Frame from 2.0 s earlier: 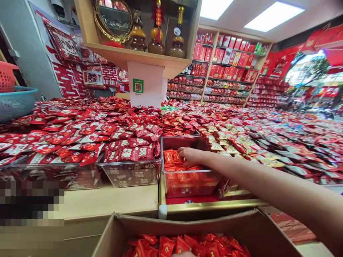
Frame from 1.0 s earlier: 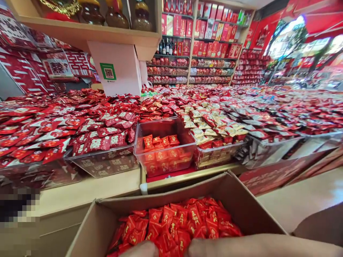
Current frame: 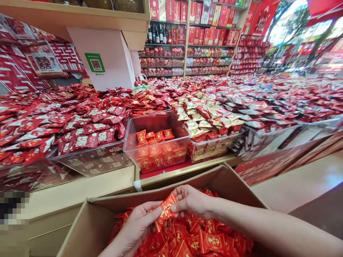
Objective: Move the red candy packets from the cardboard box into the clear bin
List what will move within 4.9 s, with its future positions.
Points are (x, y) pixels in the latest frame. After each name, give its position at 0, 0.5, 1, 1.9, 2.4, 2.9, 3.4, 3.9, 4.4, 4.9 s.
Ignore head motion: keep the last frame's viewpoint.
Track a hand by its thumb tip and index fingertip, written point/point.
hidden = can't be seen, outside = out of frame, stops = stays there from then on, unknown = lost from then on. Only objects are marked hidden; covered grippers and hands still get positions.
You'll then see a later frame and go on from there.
red candy packet with gold lettering: (167, 209) (164, 211) (158, 128) (163, 135) (166, 134) stops
red candy packet with gold lettering: hidden hidden hidden hidden hidden hidden hidden (161, 212) (158, 206) (150, 203)
left hand: (165, 209)/(169, 205) (161, 210)/(154, 214) (147, 202)/(148, 210) (160, 215)/(158, 218) (155, 229)/(157, 228) (146, 241)/(152, 233) (146, 239)/(152, 230) (160, 211)/(171, 207) (160, 216)/(162, 197) (147, 204)/(154, 202)
right hand: (170, 212)/(171, 205) (165, 243)/(166, 217) (164, 138)/(165, 137) (167, 144)/(164, 145) (156, 131)/(154, 129) (171, 204)/(171, 206) (169, 215)/(167, 207) (163, 207)/(166, 208) (162, 193)/(162, 195) (155, 226)/(157, 222)

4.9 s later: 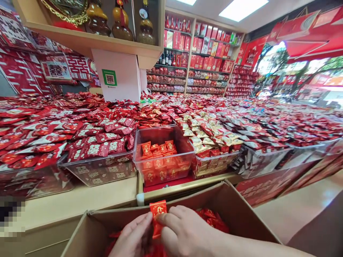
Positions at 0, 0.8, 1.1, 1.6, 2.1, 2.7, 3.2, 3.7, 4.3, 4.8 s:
red candy packet with gold lettering: (158, 216) (167, 145) hidden hidden hidden hidden hidden hidden hidden hidden
left hand: (156, 216)/(161, 216) (160, 224)/(161, 224) (163, 230)/(164, 229) (165, 234)/(165, 232) (166, 238)/(165, 237) (169, 244)/(167, 242) outside/(171, 252) outside/(172, 254) outside/(167, 253) unknown
right hand: (164, 241)/(166, 237) (172, 148)/(172, 150) (179, 154)/(178, 155) (178, 156)/(176, 156) (171, 164)/(172, 160) (160, 165)/(154, 162) unknown

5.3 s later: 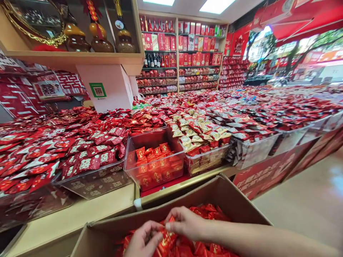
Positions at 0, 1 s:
red candy packet with gold lettering: (168, 233) (157, 230)
left hand: (165, 230)/(165, 230) (154, 220)/(156, 224)
right hand: (166, 231)/(167, 230) outside/(164, 226)

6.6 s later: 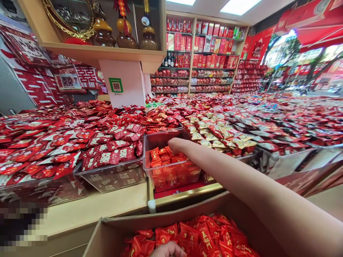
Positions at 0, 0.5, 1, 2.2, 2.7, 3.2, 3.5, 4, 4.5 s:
red candy packet with gold lettering: hidden hidden hidden (181, 234) (172, 237) hidden hidden hidden hidden

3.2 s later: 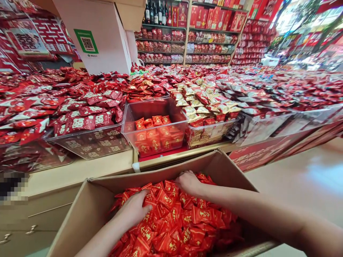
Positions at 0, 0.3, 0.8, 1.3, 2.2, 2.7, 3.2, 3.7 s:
red candy packet with gold lettering: hidden hidden hidden hidden hidden (162, 190) (160, 185) (157, 183)
left hand: (151, 205)/(151, 192) (165, 199)/(163, 181) (148, 204)/(150, 192) (168, 205)/(170, 201) (157, 203)/(154, 209) (162, 200)/(167, 180) (162, 192)/(165, 188) (156, 184)/(160, 191)
right hand: (178, 183)/(180, 186) (168, 184)/(168, 188) (179, 210)/(180, 207) (168, 184)/(169, 185) (190, 223)/(187, 215) (167, 194)/(163, 190) (165, 180)/(164, 185) (157, 213)/(159, 190)

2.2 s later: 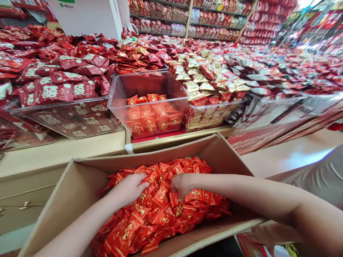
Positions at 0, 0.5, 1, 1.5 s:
red candy packet with gold lettering: hidden (155, 172) (153, 168) (149, 165)
left hand: (149, 184)/(147, 190) (154, 182)/(160, 162) (155, 174)/(158, 170) (148, 166)/(152, 173)
right hand: (182, 201)/(179, 194) (160, 176)/(156, 172) (158, 162)/(157, 167) (148, 195)/(151, 173)

